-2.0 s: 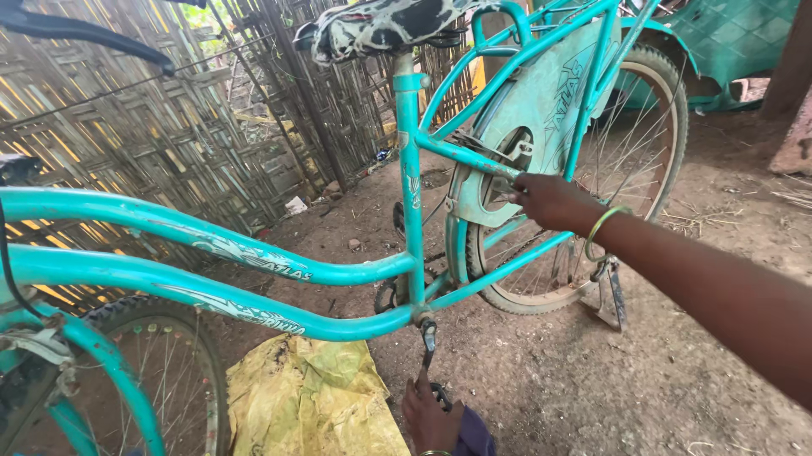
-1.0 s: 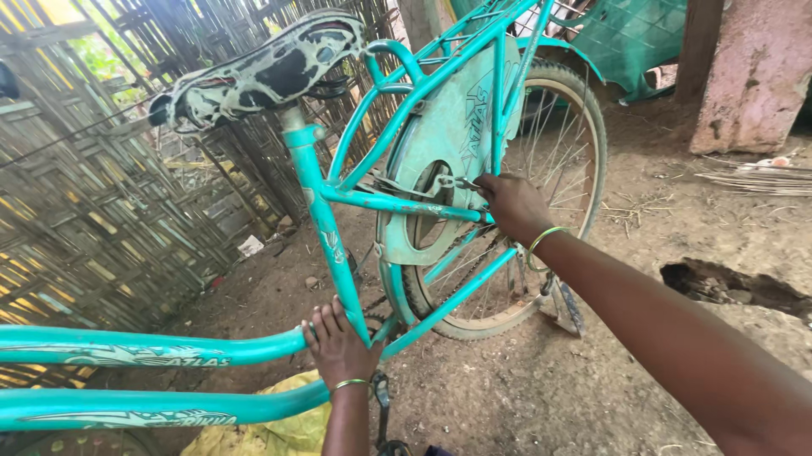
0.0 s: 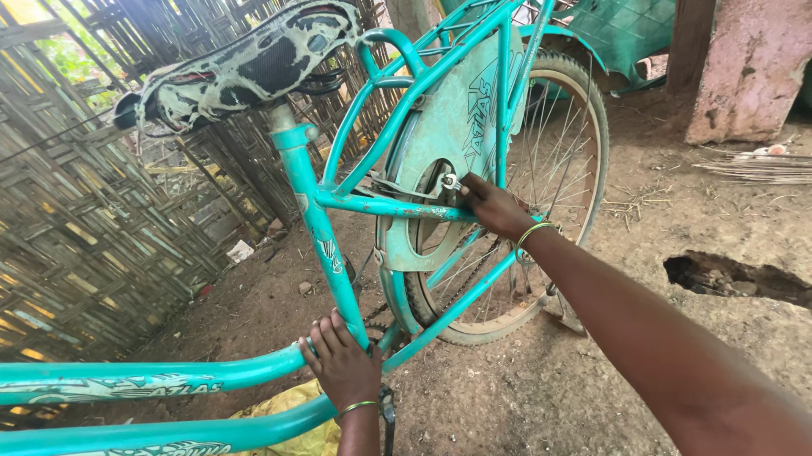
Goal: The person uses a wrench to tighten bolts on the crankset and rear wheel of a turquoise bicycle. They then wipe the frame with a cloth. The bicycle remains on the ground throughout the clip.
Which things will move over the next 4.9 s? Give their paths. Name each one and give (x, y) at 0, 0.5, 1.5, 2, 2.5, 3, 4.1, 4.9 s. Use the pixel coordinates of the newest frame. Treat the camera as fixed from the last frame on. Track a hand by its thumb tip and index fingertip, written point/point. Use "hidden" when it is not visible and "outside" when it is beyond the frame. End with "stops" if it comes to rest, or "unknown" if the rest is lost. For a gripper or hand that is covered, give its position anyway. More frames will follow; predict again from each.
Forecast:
small metal wrench: (459, 186) (451, 186) (458, 186) (450, 186) (465, 186) (397, 176) (387, 184) (386, 183)
right hand: (459, 188)/(456, 189) (460, 178)/(455, 192) (463, 191)/(464, 196) (452, 190)/(449, 205) (467, 188)/(470, 206) (417, 182)/(405, 174) (412, 198)/(396, 176) (421, 201)/(395, 175)

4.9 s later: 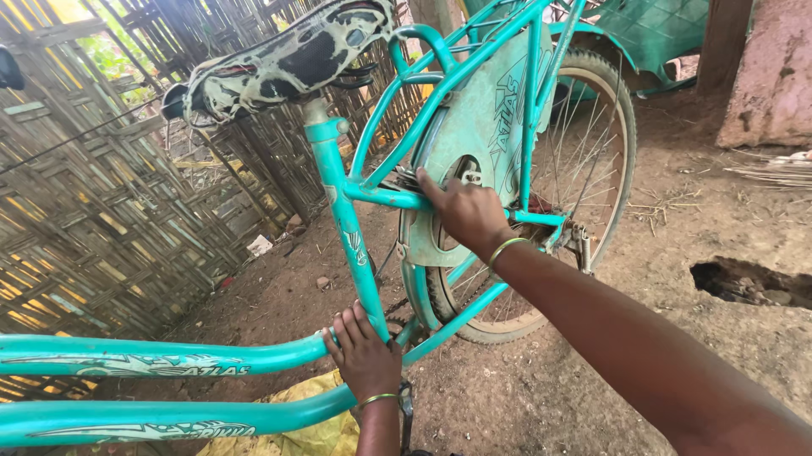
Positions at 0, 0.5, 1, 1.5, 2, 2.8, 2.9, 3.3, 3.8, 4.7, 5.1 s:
right hand: (447, 195)/(421, 169) (438, 180)/(427, 165) (427, 179)/(426, 177) (436, 195)/(423, 172) (446, 176)/(441, 173) (440, 192)/(425, 169) (433, 185)/(424, 169) (431, 175)/(435, 176) (427, 184)/(421, 177) (439, 177)/(429, 175) (430, 191)/(415, 179)

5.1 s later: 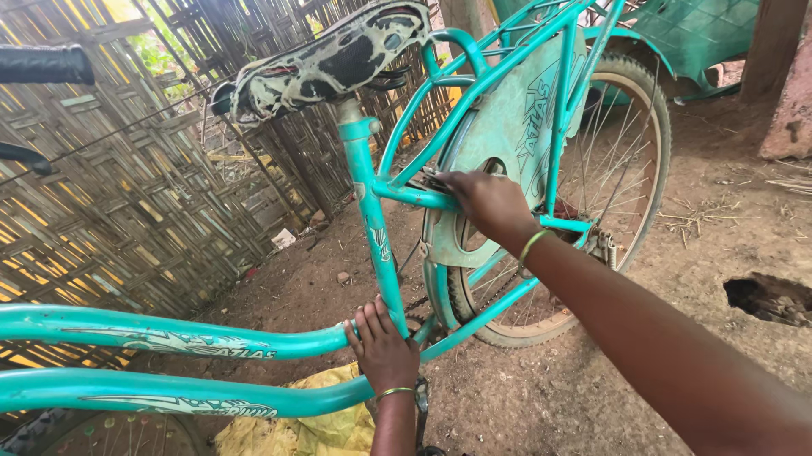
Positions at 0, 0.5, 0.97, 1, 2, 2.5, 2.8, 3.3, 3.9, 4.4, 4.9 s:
small metal wrench: (438, 180) (441, 177) (451, 162) (450, 164) (444, 178) (516, 174) (514, 181) (521, 175) (516, 160) (520, 171) (568, 189)
left hand: (409, 341)/(375, 298) (414, 342)/(376, 298) (409, 340)/(376, 295) (408, 340)/(376, 295) (417, 350)/(377, 296) (421, 350)/(379, 298) (423, 349)/(378, 298) (421, 346)/(378, 297) (419, 341)/(377, 295) (450, 222)/(399, 163) (445, 213)/(397, 163)
right hand: (454, 189)/(439, 177) (465, 192)/(450, 171) (463, 160)/(459, 157) (462, 163)/(458, 159) (474, 203)/(456, 170) (522, 181)/(515, 168) (528, 179)/(523, 178) (530, 163)/(525, 161) (529, 150)/(524, 143) (545, 159)/(539, 158) (581, 179)/(571, 183)

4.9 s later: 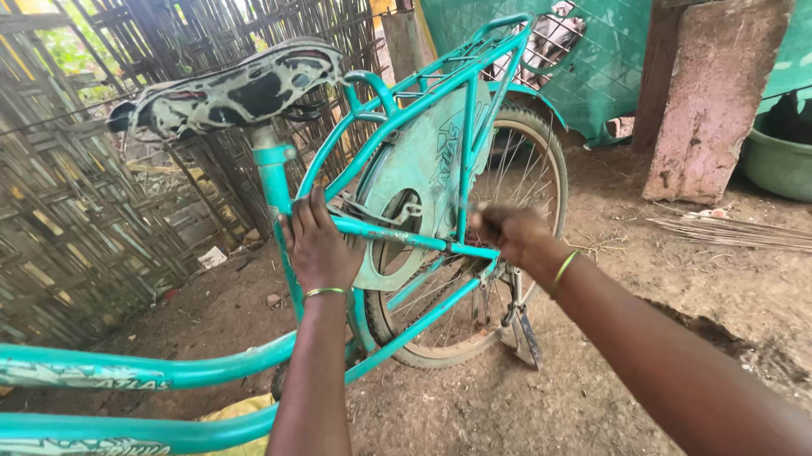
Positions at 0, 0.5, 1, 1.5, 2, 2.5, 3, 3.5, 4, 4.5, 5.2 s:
small metal wrench: (478, 218) (472, 212) (439, 215) (430, 213) (426, 213) (435, 210) (429, 209) (428, 207) (469, 212) (452, 216) (430, 213)
right hand: (488, 210)/(481, 213) (471, 231)/(465, 233) (447, 222)/(451, 218) (441, 221)/(443, 215) (431, 222)/(440, 227) (451, 211)/(456, 209) (438, 206)/(442, 206) (432, 208)/(431, 222) (477, 197)/(472, 212) (467, 220)/(457, 214) (444, 217)/(438, 213)

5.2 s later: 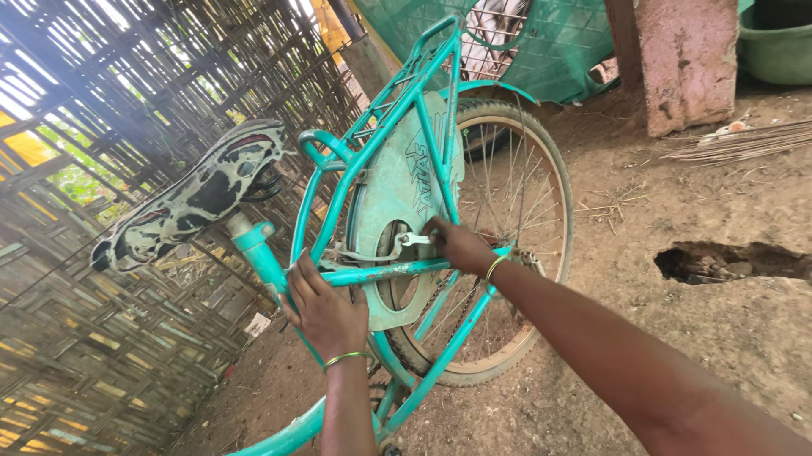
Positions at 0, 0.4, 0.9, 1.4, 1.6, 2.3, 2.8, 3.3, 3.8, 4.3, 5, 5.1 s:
small metal wrench: (420, 239) (412, 249) (411, 245) (413, 244) (418, 239) (417, 246) (426, 236) (414, 238) (429, 223) (409, 238) (439, 229) (447, 236)
right hand: (435, 239)/(429, 236) (421, 259)/(428, 262) (418, 253)/(420, 271) (422, 250)/(425, 252) (434, 238)/(431, 242) (425, 249)/(422, 259) (458, 238)/(441, 231) (440, 239)/(428, 235) (437, 230)/(435, 231) (437, 240)/(426, 236) (452, 233)/(449, 232) (454, 240)/(457, 241)

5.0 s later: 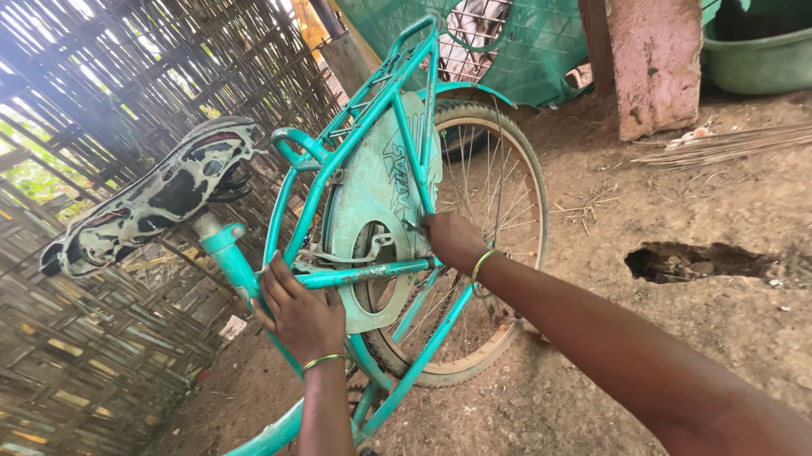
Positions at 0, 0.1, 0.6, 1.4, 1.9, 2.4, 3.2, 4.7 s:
small metal wrench: (417, 229) (426, 237) (435, 200) (507, 256) (498, 252) (503, 249) (522, 247) (498, 273)
left hand: (330, 288)/(272, 254) (329, 289)/(273, 255) (332, 293)/(273, 256) (328, 286)/(272, 257) (329, 283)/(271, 256) (329, 287)/(271, 257) (452, 338)/(434, 337) (449, 342)/(435, 348)
right hand: (430, 233)/(427, 232) (433, 240)/(435, 242) (444, 190)/(427, 207) (517, 260)/(526, 257) (509, 253)/(513, 252) (512, 256)/(518, 256) (530, 244)/(528, 247) (500, 283)/(506, 284)

